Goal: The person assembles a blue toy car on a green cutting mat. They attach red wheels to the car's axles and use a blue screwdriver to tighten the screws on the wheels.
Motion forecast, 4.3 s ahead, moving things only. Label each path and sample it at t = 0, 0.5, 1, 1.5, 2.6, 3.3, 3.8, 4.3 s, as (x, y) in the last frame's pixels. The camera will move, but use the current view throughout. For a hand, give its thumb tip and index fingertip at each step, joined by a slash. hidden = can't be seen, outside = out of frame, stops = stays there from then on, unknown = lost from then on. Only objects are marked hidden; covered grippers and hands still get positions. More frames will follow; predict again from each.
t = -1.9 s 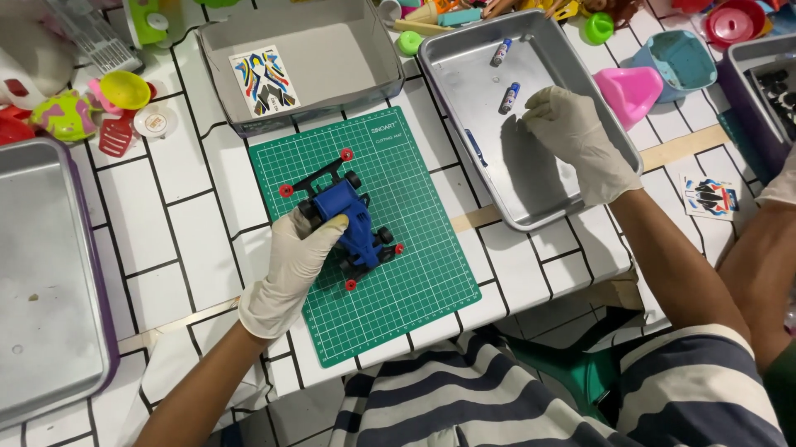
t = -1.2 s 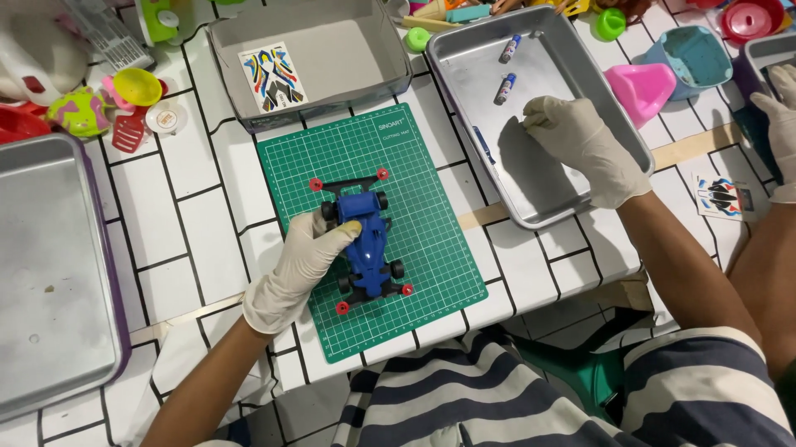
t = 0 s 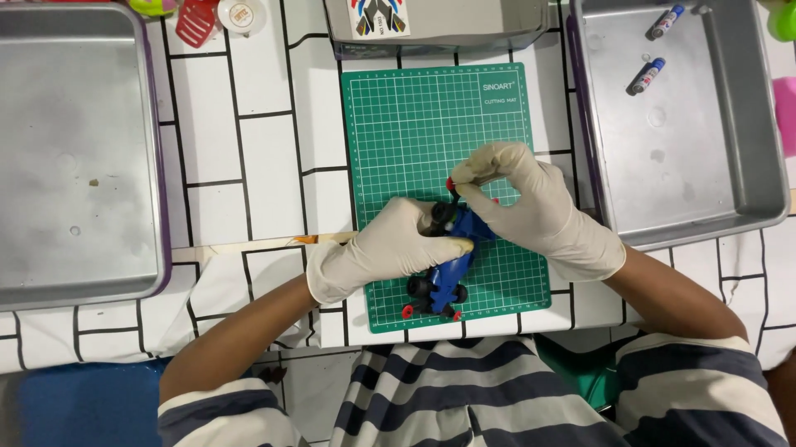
right hand: (458, 184)/(470, 165) (454, 184)/(461, 172) (453, 185)/(455, 173) (452, 184)/(453, 167) (458, 183)/(453, 173) (468, 188)/(467, 166) (457, 186)/(449, 172) (454, 189)/(449, 169)

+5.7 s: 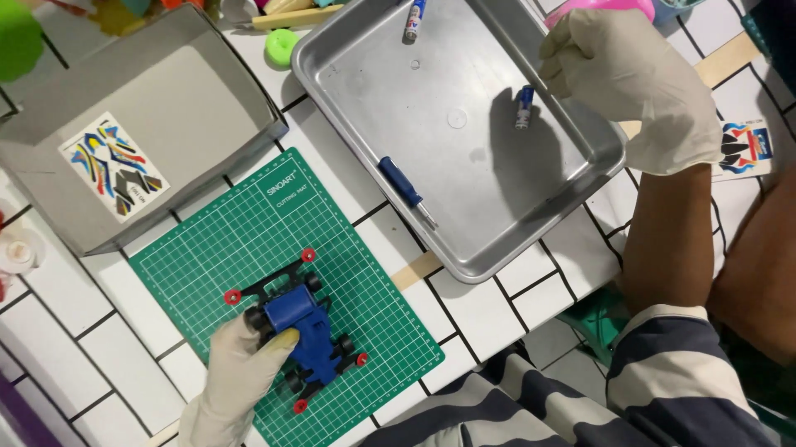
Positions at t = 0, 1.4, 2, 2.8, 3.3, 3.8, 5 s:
blue toy car: (302, 334) (308, 331) (283, 311) (235, 282) (237, 273) (232, 278) (228, 292)
left hand: (295, 335)/(293, 306) (303, 336)/(306, 311) (270, 315)/(273, 297) (226, 302)/(207, 269) (248, 297)/(229, 267) (233, 298)/(222, 269) (239, 308)/(229, 281)
right hand: (583, 66)/(546, 77) (466, 34)/(440, 23) (418, 19)/(398, 18) (320, 302)/(314, 292) (303, 303)/(294, 302) (296, 302)/(282, 310) (317, 297)/(290, 302)

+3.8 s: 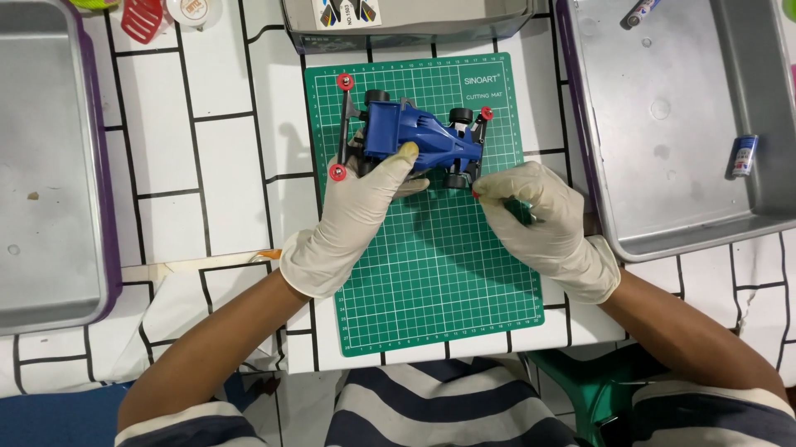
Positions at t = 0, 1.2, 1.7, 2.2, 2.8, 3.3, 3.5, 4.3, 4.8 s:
blue toy car: (415, 137) (419, 143) (420, 144) (418, 143) (414, 144) (422, 158) (429, 170) (447, 242) (458, 247)
blue screwdriver: (597, 139) (597, 139) (597, 139) (597, 139) (597, 139) (597, 139) (597, 139) (658, 103) (578, 154)
left hand: (418, 152)/(398, 128) (434, 159)/(412, 138) (432, 165)/(412, 143) (438, 158)/(410, 132) (426, 156)/(398, 132) (424, 164)/(404, 126) (421, 162)/(414, 151) (453, 223)/(456, 221) (470, 236)/(464, 219)
right hand: (483, 184)/(480, 179) (478, 198)/(465, 185) (490, 199)/(471, 179) (486, 201)/(461, 186) (474, 201)/(474, 172) (623, 112)/(637, 91) (602, 130)/(611, 106) (673, 98)/(712, 32) (550, 163)/(635, 131)

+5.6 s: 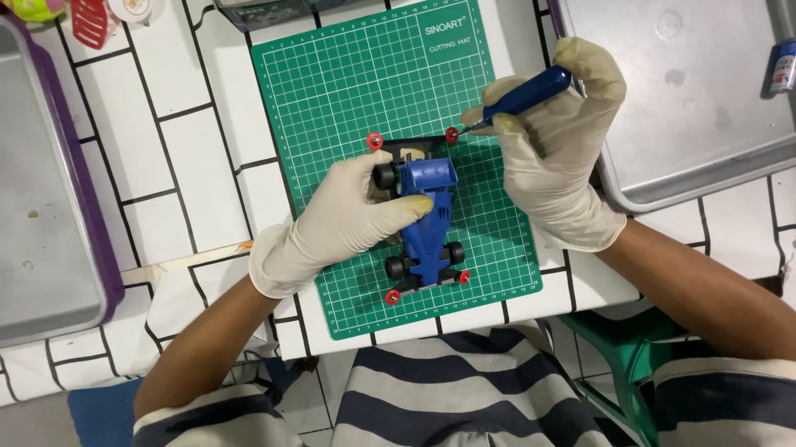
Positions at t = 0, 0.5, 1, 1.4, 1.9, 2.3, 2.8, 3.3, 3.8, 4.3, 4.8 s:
blue toy car: (425, 219) (425, 217) (424, 217) (388, 163) (360, 131) (360, 132) (359, 132) (357, 133) (356, 134) (365, 134) (363, 135)
blue screwdriver: (520, 99) (514, 103) (510, 105) (519, 113) (486, 133) (488, 137) (494, 148) (490, 157) (502, 166) (448, 209) (439, 215)
left hand: (433, 202)/(434, 178) (431, 202)/(434, 174) (430, 202)/(432, 177) (389, 153)/(380, 119) (352, 114)/(332, 82) (353, 113)/(331, 83) (354, 116)/(331, 86) stops
right hand: (503, 108)/(560, 65) (495, 111)/(548, 75) (502, 114)/(547, 48) (499, 122)/(554, 65) (473, 148)/(504, 101) (475, 147)/(503, 105) (471, 153)/(501, 133) (465, 157)/(492, 143) (471, 153)/(494, 146) (420, 205)/(429, 195) (405, 216)/(413, 203)

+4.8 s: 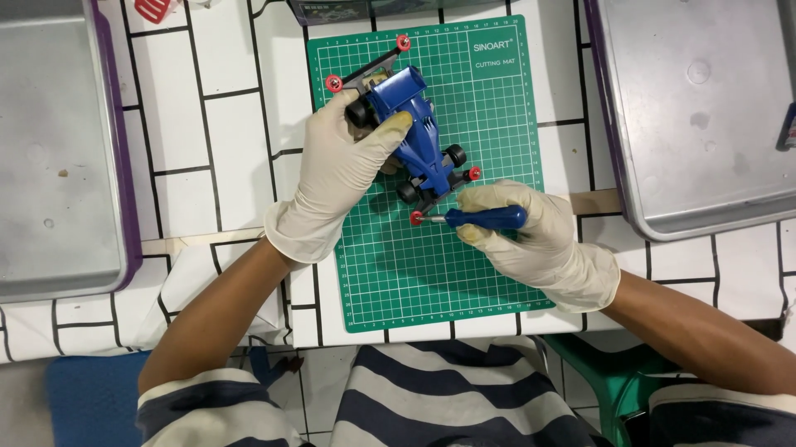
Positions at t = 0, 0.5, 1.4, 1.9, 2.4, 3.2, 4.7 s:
blue toy car: (412, 134) (431, 187) (427, 270) (427, 270) (430, 268) (446, 246) outside
blue screwdriver: (480, 217) (557, 206) (521, 210) (517, 214) (662, 194) (654, 116) (651, 114)
left hand: (413, 116)/(386, 88) (438, 186)/(431, 131) (450, 257)/(427, 247) (452, 257)/(432, 243) (450, 253)/(430, 248) (457, 233)/(461, 205) outside
right hand: (446, 215)/(455, 203) (483, 220)/(499, 203) (499, 204)/(510, 189) (478, 207)/(497, 191) (639, 184)/(615, 168) (631, 115)/(667, 119) (634, 114)/(670, 131)

